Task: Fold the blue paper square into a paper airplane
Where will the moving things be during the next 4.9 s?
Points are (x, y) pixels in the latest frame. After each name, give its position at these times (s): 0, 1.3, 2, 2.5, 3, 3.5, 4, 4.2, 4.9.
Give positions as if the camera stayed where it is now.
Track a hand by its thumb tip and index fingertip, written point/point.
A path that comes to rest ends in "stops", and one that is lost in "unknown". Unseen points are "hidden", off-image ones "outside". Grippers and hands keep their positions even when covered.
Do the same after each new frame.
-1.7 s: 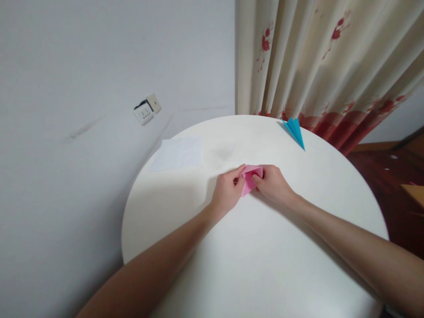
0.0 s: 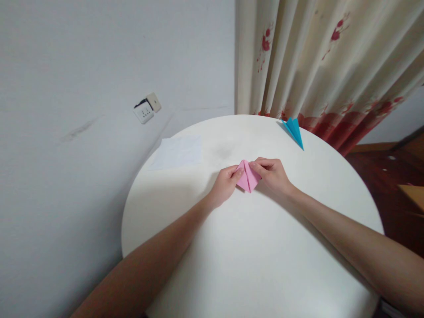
pink folded paper: (247, 177) (240, 171) (237, 169) (234, 167) (240, 168) (239, 171) (240, 173) (242, 175) (239, 173)
left hand: (247, 168)/(244, 179) (240, 164)/(242, 170) (236, 160)/(238, 166) (230, 158)/(232, 165) (238, 162)/(239, 171) (238, 162)/(240, 165) (243, 166)/(242, 166) (246, 167)/(244, 168) (242, 162)/(245, 174)
right hand: (250, 163)/(252, 174) (242, 171)/(250, 180) (241, 174)/(242, 186) (241, 183)/(245, 185) (238, 174)/(240, 187) (239, 178)/(242, 191) (240, 174)/(244, 191) (242, 172)/(244, 187) (242, 169)/(240, 186)

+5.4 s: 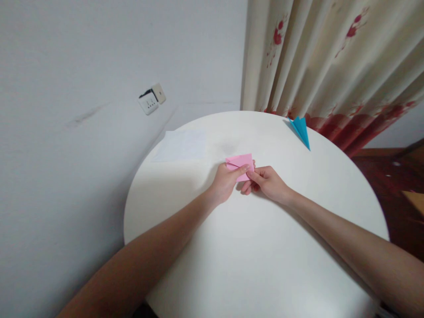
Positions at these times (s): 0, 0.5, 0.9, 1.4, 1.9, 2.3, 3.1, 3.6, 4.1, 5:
pink folded paper: (240, 166) (242, 166) (249, 163) (247, 171) (245, 162) (247, 163) (246, 162) (249, 164) (248, 160) (249, 157)
left hand: (254, 166)/(252, 164) (240, 155)/(240, 154) (244, 159)/(243, 156) (250, 165)/(249, 164) (247, 164)/(240, 152) (243, 161)/(246, 157) (242, 160)/(242, 157) (240, 156)/(244, 163) (248, 167)/(243, 155) (244, 162)/(238, 151)
right hand: (245, 170)/(243, 189) (246, 169)/(247, 186) (255, 158)/(256, 173) (253, 160)/(255, 170) (254, 161)/(255, 168) (256, 159)/(254, 165) (256, 160)/(252, 159) (260, 157)/(258, 170) (255, 163)/(252, 155) (257, 160)/(258, 149)

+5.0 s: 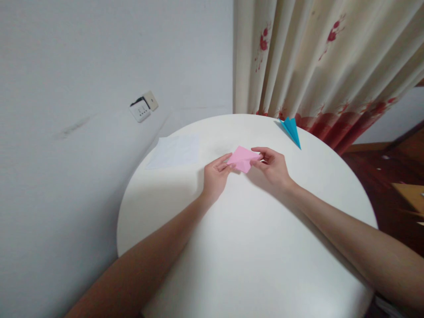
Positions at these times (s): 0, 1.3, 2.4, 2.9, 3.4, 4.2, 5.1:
pink folded paper: (243, 159) (243, 163) (242, 167) (241, 164) (242, 161) (258, 149) (239, 179)
left hand: (238, 164)/(232, 154) (238, 166)/(239, 165) (246, 168)/(243, 171) (245, 165)/(242, 178) (245, 164)/(242, 177) (239, 162)/(238, 175) (234, 159)/(238, 165)
right hand: (250, 161)/(251, 151) (251, 161)/(252, 161) (256, 150)/(250, 164) (244, 164)/(249, 179) (245, 162)/(247, 177) (260, 149)/(260, 161) (241, 174)/(250, 187)

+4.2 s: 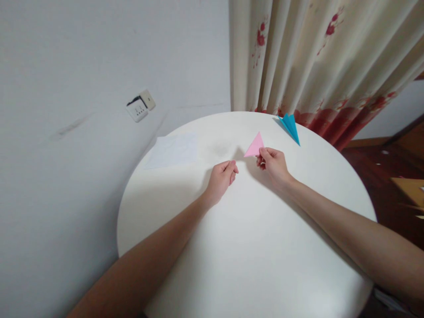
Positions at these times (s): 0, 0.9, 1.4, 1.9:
pink folded paper: (256, 147) (237, 177) (240, 160) (240, 161)
left hand: (237, 160)/(236, 173) (232, 158)/(236, 163) (240, 161)/(240, 172) (243, 166)/(244, 166)
right hand: (258, 147)/(258, 159) (239, 172)/(249, 185) (243, 159)/(249, 173) (243, 159)/(249, 173)

